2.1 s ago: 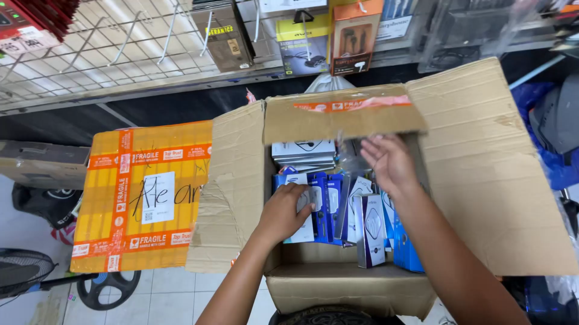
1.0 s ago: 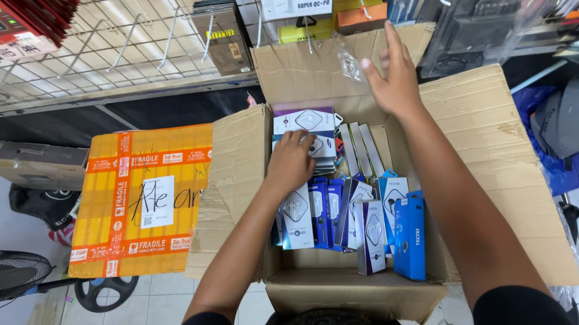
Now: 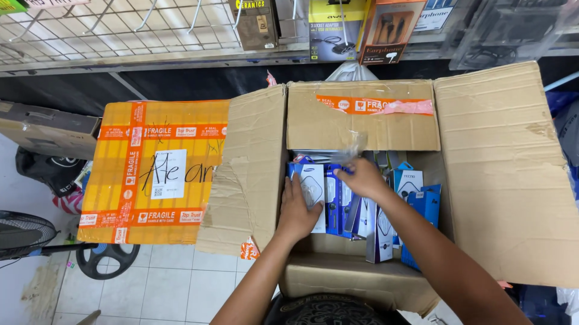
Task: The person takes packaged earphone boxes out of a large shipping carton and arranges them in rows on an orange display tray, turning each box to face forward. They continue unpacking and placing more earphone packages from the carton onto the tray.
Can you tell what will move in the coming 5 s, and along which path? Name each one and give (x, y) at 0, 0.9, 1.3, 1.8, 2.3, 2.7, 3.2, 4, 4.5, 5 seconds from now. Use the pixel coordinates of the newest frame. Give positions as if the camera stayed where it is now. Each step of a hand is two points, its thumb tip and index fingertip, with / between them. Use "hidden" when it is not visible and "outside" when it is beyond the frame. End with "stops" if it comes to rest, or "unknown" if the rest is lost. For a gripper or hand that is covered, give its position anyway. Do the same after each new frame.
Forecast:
stack of white and teal Samsung earphone boxes: (310, 199) (299, 202) (298, 198) (299, 203) (303, 225) (305, 222) (310, 224) (336, 190) (314, 180) (227, 176)
left hand: (322, 208)/(293, 176) (320, 243)/(303, 204) (310, 238)/(300, 207) (318, 247)/(302, 216) (302, 251)/(298, 230) (303, 249)/(277, 213) (309, 253)/(287, 214) (336, 192)/(296, 160) (307, 182)/(290, 148) (202, 178)/(209, 143)
right hand: (335, 173)/(336, 170) (292, 170)/(301, 170) (291, 166)/(291, 160) (296, 167)/(293, 176) (295, 177)/(299, 188) (308, 179)/(302, 187) (326, 216)/(305, 187) (364, 167)/(336, 168) (349, 176)/(326, 161) (265, 181)/(251, 172)

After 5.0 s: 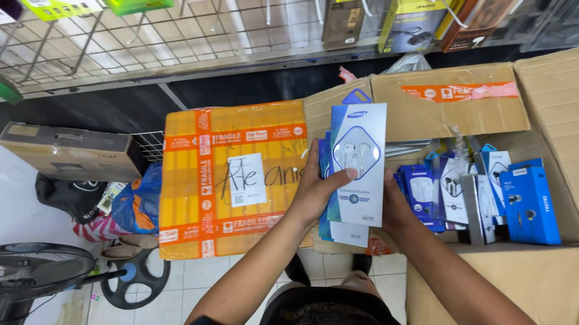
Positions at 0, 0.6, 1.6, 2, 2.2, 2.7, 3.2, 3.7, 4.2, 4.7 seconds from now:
stack of white and teal Samsung earphone boxes: (355, 170) (242, 159) (169, 140) (171, 137) stops
bunch of blue Tecno, Vivo and Samsung earphone boxes: (502, 203) (502, 203) (502, 203) (502, 203) (502, 203) (502, 203) (502, 203) (502, 203) (460, 203) (423, 210)
left hand: (352, 172)/(326, 137) (231, 163)/(228, 147) (157, 135)/(154, 123) (164, 150)/(156, 132) (145, 150)/(128, 133) (283, 212)/(270, 186) (408, 251)/(414, 238) (417, 261)/(414, 245) (442, 268)/(432, 244) (489, 216)/(449, 185)
right hand: (390, 171)/(354, 166) (257, 152)/(242, 150) (196, 124)/(184, 125) (182, 139)/(192, 125) (195, 136)/(207, 122) (300, 229)/(307, 206) (425, 253)/(424, 233) (488, 222)/(510, 206) (533, 208)/(557, 178) (479, 220)/(477, 209)

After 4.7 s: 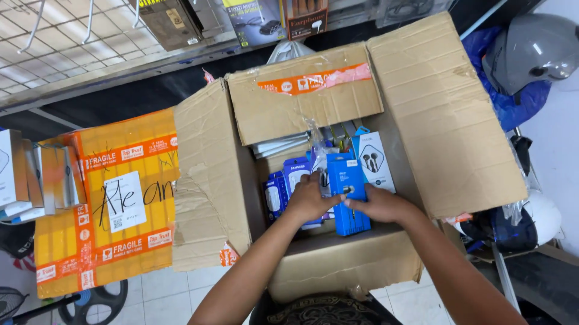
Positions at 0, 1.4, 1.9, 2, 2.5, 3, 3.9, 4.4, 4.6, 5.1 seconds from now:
bunch of blue Tecno, Vivo and Samsung earphone boxes: (344, 192) (317, 191) (321, 196) (320, 199) (282, 204) (142, 186) (131, 172) (106, 177) stops
bunch of white and purple Infinix earphone boxes: hidden hidden hidden hidden hidden (301, 185) (301, 185) (301, 185) (301, 185) (313, 188)
left hand: (344, 201)/(318, 173) (303, 180)/(272, 185) (296, 179)/(296, 180) (296, 175)/(293, 175) (235, 206)/(230, 186) (91, 193)/(71, 178) (102, 170)/(68, 159) (117, 166)/(82, 143) (201, 183)/(191, 158) (306, 221)/(304, 201)
right hand: (348, 204)/(356, 191) (323, 180)/(329, 176) (325, 180)/(318, 179) (325, 182)/(317, 179) (290, 178)/(272, 177) (125, 163)/(119, 178) (125, 161)/(141, 158) (131, 174)/(128, 145) (204, 187)/(205, 169) (319, 190)/(339, 168)

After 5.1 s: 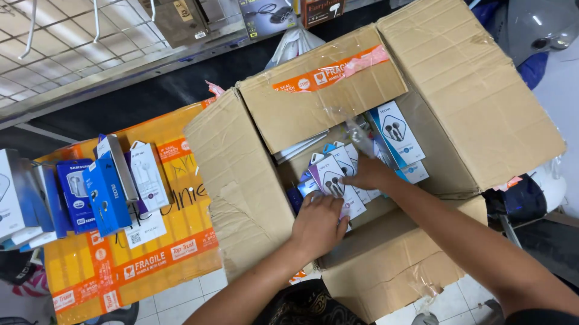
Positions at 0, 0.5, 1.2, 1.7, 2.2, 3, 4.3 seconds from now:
bunch of white and purple Infinix earphone boxes: (337, 182) (326, 190) (330, 198) (340, 192) (313, 203) (170, 169) (169, 168)
bunch of white and dark blue Samsung earphone boxes: hidden hidden hidden hidden hidden (327, 210) (315, 213)
left hand: (346, 218)/(340, 198) (296, 195)/(295, 190) (329, 193)/(290, 199) (331, 198)/(296, 198) (319, 225)/(277, 195) (182, 176)/(137, 173) (288, 222)/(287, 206)
right hand: (341, 183)/(355, 159) (331, 175)/(340, 168) (325, 184)/(327, 176) (338, 183)/(333, 175) (312, 187)/(295, 172) (330, 200)/(340, 189) (304, 210)/(303, 201)

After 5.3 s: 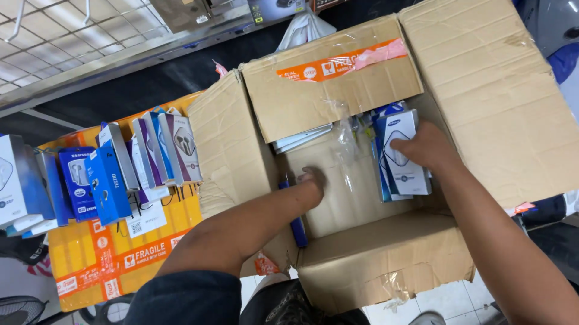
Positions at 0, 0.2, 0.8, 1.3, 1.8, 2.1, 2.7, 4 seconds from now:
large brown cardboard carton: (353, 152) (353, 152) (353, 152) (353, 152) (353, 152) (353, 152) (353, 152) (310, 175)
bunch of white and dark blue Samsung earphone boxes: (402, 155) (396, 155) (381, 160) (377, 160) (390, 181) (344, 227) (168, 259) (168, 249)
left hand: (299, 205)/(303, 193) (301, 211)/(309, 193) (341, 162)/(326, 156) (357, 156)/(353, 156) (370, 176)/(356, 169) (310, 229)/(295, 206) (155, 256)/(148, 246) (169, 253)/(136, 238)
right hand: (389, 147)/(400, 141) (388, 145)/(404, 140) (376, 152)/(406, 125) (372, 150)/(388, 136) (396, 165)/(388, 160) (350, 213)/(345, 191) (154, 245)/(164, 218) (172, 277)/(180, 261)

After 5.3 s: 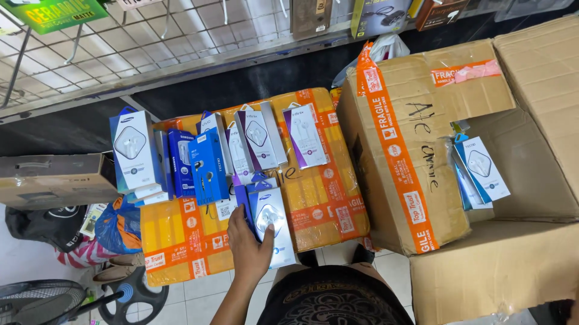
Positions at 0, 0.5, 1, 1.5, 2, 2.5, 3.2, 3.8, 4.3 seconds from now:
large brown cardboard carton: (466, 149) (466, 149) (454, 147) (444, 139) (371, 140) stops
bunch of white and dark blue Samsung earphone boxes: (267, 223) (269, 223) (269, 223) (272, 223) (272, 219) (304, 213) (326, 195) (305, 184) (305, 184)
single white Samsung earphone box: hidden hidden hidden hidden hidden hidden hidden (277, 200) (240, 226)
left hand: (271, 226)/(240, 205) (271, 226)/(240, 204) (271, 225)/(241, 206) (272, 224)/(236, 212) (259, 223)/(241, 204) (285, 235)/(273, 199) (303, 224)/(291, 198) (261, 236)/(257, 213) (230, 238)/(227, 213)

